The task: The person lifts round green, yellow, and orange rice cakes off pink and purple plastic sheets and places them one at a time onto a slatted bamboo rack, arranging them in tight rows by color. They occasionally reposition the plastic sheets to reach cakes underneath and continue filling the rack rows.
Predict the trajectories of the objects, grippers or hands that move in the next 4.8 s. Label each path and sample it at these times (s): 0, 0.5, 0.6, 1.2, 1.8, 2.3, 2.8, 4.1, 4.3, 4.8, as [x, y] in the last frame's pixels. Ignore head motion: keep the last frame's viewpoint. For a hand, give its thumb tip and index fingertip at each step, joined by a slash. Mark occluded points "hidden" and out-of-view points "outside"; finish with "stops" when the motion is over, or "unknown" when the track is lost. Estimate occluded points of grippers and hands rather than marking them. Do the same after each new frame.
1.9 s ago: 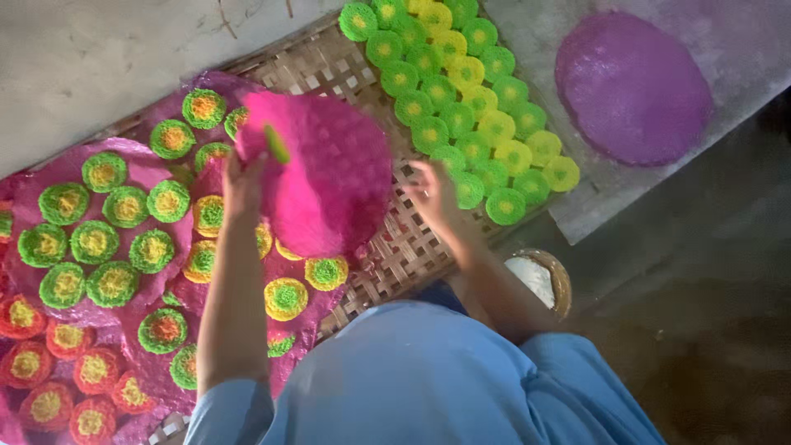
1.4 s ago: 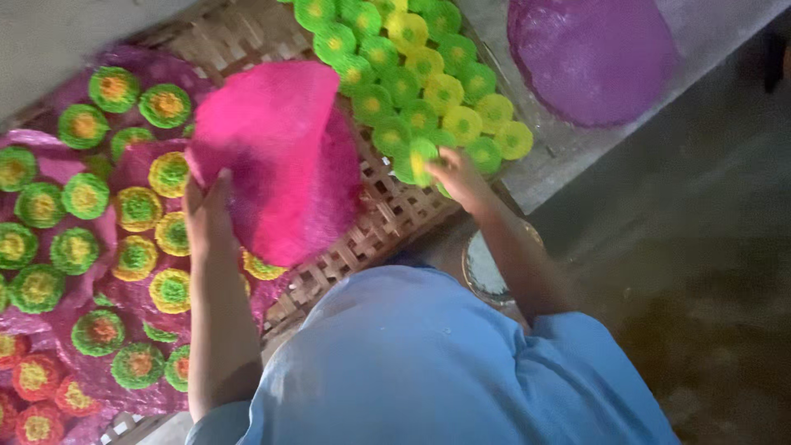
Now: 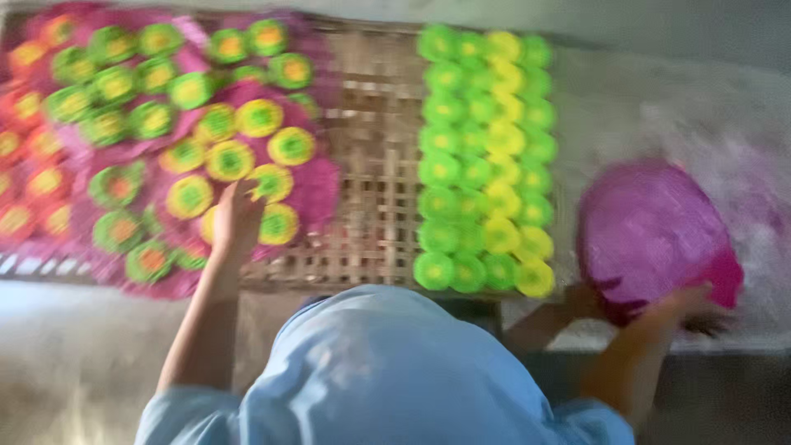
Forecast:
pink plastic sheet: [659, 241] [643, 248] stops
yellow rice cake: [290, 145] [290, 145] [288, 144] [394, 48] [409, 41] stops
yellow rice cake: [258, 117] [258, 117] [258, 117] [291, 148] [328, 125] [405, 70] [411, 75] stops
yellow rice cake: [215, 124] [215, 124] [215, 124] [215, 124] [215, 124] [215, 123] [301, 111] [405, 104] stops
yellow rice cake: [271, 183] [271, 183] [271, 183] [271, 183] [271, 183] [271, 183] [271, 183] [372, 157] [391, 134] [399, 133]
yellow rice cake: [230, 161] [230, 161] [230, 161] [230, 161] [230, 161] [230, 161] [230, 161] [230, 161] [230, 161] [301, 174]
left hand: [263, 199]/[253, 180] [246, 104]/[228, 88] [252, 102]/[237, 90] [279, 146]/[275, 126] [317, 116]/[313, 113] [213, 134]/[187, 120] [298, 110]/[290, 91] [245, 152]/[213, 128] [229, 151]/[220, 144] [298, 182]/[294, 171]
right hand: [738, 272]/[777, 291] [307, 143]/[308, 134] [282, 129]/[284, 123] [385, 19]/[389, 4] [330, 102]/[326, 114] [402, 58]/[409, 45] [308, 96]/[305, 109] [372, 147]/[371, 135] [395, 128]/[394, 106] [339, 169]/[334, 169]

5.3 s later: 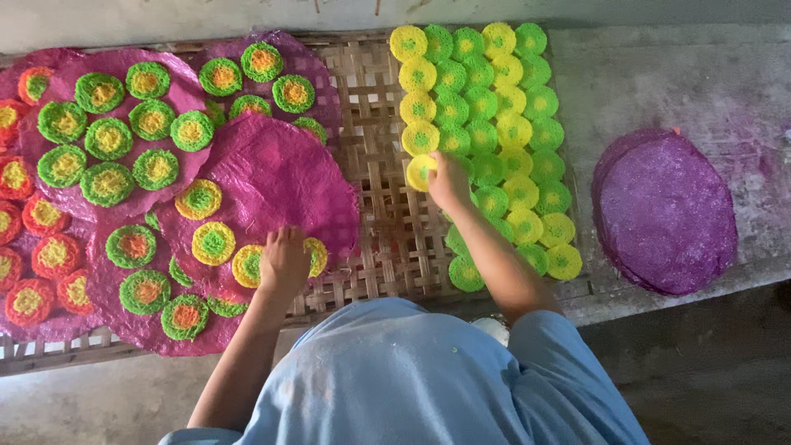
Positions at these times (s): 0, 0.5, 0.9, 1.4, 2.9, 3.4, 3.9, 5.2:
pink plastic sheet: [261, 210] [261, 210] [261, 210] [261, 210] [261, 210] [261, 210] [261, 210] [275, 198]
yellow rice cake: [311, 256] [376, 272] [420, 206] stops
yellow rice cake: [251, 266] [251, 266] [264, 261] [367, 271] [426, 239] stops
yellow rice cake: [198, 199] [198, 199] [198, 199] [198, 199] [311, 245] [424, 291] [431, 272] [431, 272]
yellow rice cake: [213, 242] [213, 242] [213, 242] [213, 242] [213, 242] [201, 257] [306, 275] [368, 42]
left hand: [306, 255]/[301, 242] [360, 269]/[358, 256] [274, 261]/[250, 236] [357, 296]/[349, 271] [286, 233]/[290, 221] [199, 261]/[194, 232] [304, 291]/[292, 261] [349, 196]/[341, 184]
right hand: [428, 165]/[429, 148] [379, 252]/[365, 253] [425, 205]/[426, 183] [380, 264]/[369, 259] [337, 257]/[334, 244] [432, 294]/[439, 284] [326, 270]/[314, 264] [338, 158]/[340, 151]

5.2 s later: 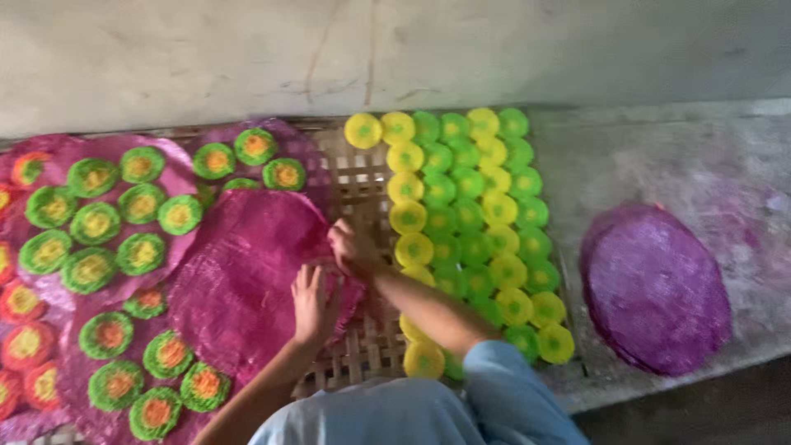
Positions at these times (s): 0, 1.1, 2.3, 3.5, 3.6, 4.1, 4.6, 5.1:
pink plastic sheet: [263, 282] [646, 279] stops
translucent purple plastic sheet: [253, 173] [253, 173] [322, 260] [250, 272] stops
green rice cake with orange center: [284, 174] [284, 174] [284, 174] [300, 229] [336, 206] [366, 160] stops
green rice cake with orange center: [255, 146] [255, 146] [255, 146] [255, 146] [257, 221] [259, 222] [351, 204] [374, 193]
green rice cake with orange center: [242, 187] [242, 187] [242, 187] [242, 187] [242, 187] [242, 187] [254, 275] [255, 271]
left hand: [338, 283]/[331, 270] [213, 254]/[182, 234] [218, 247]/[203, 225] [235, 218]/[224, 208] [239, 216]/[228, 208] [251, 213]/[241, 203] [267, 254]/[263, 227] [253, 274]/[249, 263]
right hand: [328, 243]/[331, 235] [617, 295]/[643, 292] [363, 279]/[368, 270] [292, 222]/[297, 218] [328, 185]/[329, 185] [361, 150]/[364, 130] [340, 200]/[349, 192] [321, 224]/[336, 223]

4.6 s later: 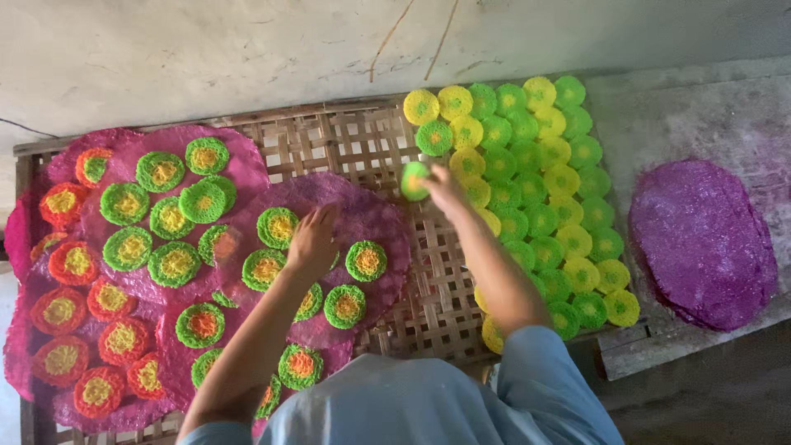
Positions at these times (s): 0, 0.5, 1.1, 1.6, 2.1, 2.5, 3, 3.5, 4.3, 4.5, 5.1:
translucent purple plastic sheet: [324, 253] [324, 253] [324, 253] [324, 253] [324, 253] [324, 253] [324, 253] [324, 253] [328, 266] [333, 291] [336, 308]
green rice cake with orange center: [415, 180] [441, 167] stops
green rice cake with orange center: [326, 256] [327, 252] [440, 200] [446, 199] stops
green rice cake with orange center: [366, 261] [366, 261] [370, 258] [409, 263] [448, 229] stops
green rice cake with orange center: [345, 305] [345, 305] [345, 305] [345, 305] [349, 304] [408, 306] [455, 264] stops
green rice cake with orange center: [305, 300] [305, 300] [305, 300] [305, 300] [305, 300] [305, 300] [304, 302] [412, 320] [469, 298] stops
green rice cake with orange center: [263, 269] [263, 269] [263, 269] [263, 269] [263, 269] [263, 269] [263, 269] [263, 269] [263, 269] [322, 294] [465, 347]
left hand: [345, 235]/[338, 208] [334, 254]/[326, 244] [367, 264]/[352, 242] [396, 292]/[379, 266] [349, 305]/[337, 292] [339, 312]/[340, 296] [309, 297]/[294, 281] [297, 299]/[279, 277] [259, 293]/[269, 281] [266, 321]/[278, 297] [248, 301]/[247, 290]
right hand: [412, 177]/[416, 168] [397, 202]/[409, 200] [439, 194]/[449, 179] [411, 264]/[409, 255] [453, 227]/[467, 207] [414, 298]/[410, 286] [462, 264]/[466, 245] [413, 318]/[413, 304] [305, 314]/[314, 281] [322, 301]/[322, 292] [474, 351]/[481, 332]

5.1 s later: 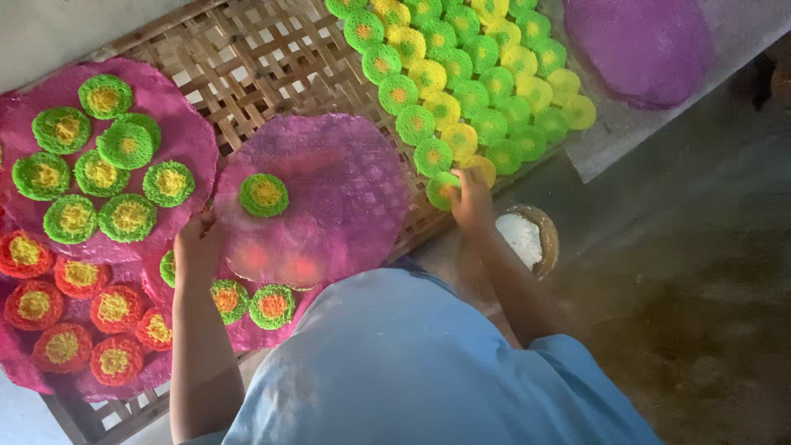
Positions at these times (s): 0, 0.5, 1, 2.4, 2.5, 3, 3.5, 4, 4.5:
translucent purple plastic sheet: [311, 200] [318, 174] [285, 175] outside outside [632, 2] stops
green rice cake with orange center: [444, 190] [449, 167] stops
green rice cake with orange center: [263, 194] [292, 140] outside outside stops
green rice cake with orange center: hidden hidden hidden [256, 185] [256, 185] [263, 170] outside outside outside
green rice cake with orange center: [199, 213] [199, 213] [199, 213] [199, 213] [199, 213] [199, 213] [214, 188] [222, 162] [335, 49]
left hand: [222, 220]/[216, 212] [248, 162]/[251, 150] [194, 207]/[197, 198] [261, 192]/[221, 171] [267, 200]/[215, 171] [265, 160]/[252, 166] [220, 201]/[186, 201] [236, 168]/[227, 167] [321, 193]/[298, 168]
right hand: [453, 189]/[453, 168] [292, 150]/[294, 143] outside [687, 2]/[688, 4] [679, 9]/[682, 14] [346, 103]/[340, 100] outside outside [327, 49]/[322, 36]

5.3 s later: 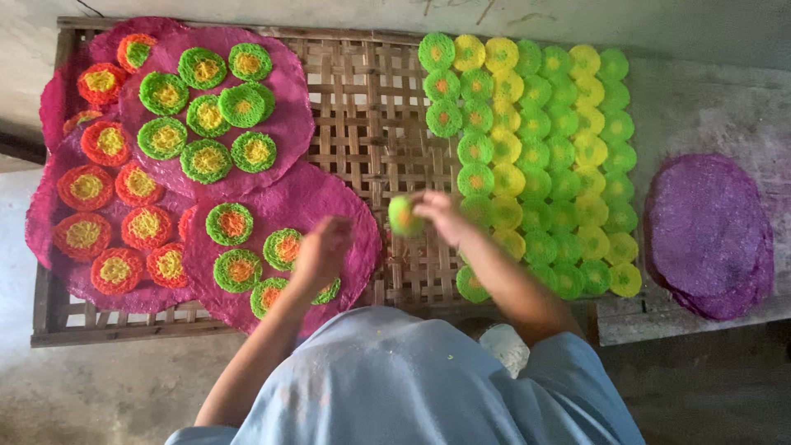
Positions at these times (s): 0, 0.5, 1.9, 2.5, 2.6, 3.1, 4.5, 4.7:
pink plastic sheet: [282, 250] [282, 250] [282, 250] [282, 250] [282, 250] [282, 250] [340, 255] [321, 237]
green rice cake with orange center: [404, 215] [441, 147] [444, 155] stops
green rice cake with orange center: [284, 248] [289, 247] [447, 185] stops
green rice cake with orange center: [269, 298] [269, 298] [406, 245] [447, 216] stops
green rice cake with orange center: [325, 288] [325, 288] [325, 288] [338, 287] [346, 288] [448, 263] stops
green rice cake with orange center: [230, 224] [230, 224] [230, 224] [230, 224] [230, 224] [274, 252] [366, 289] [425, 308]
left hand: [349, 241]/[343, 222] [281, 247]/[269, 241] [353, 279]/[348, 255] [339, 285]/[337, 276] [353, 296]/[350, 287] [300, 277]/[289, 247] [280, 254]/[290, 249] [244, 249]/[251, 239]
right hand: [412, 208]/[405, 202] [448, 141]/[457, 115] [410, 243]/[408, 236] [437, 222]/[451, 213] [403, 261]/[403, 256] [400, 290]/[402, 280] [378, 276]/[378, 266] [431, 291]/[442, 280]

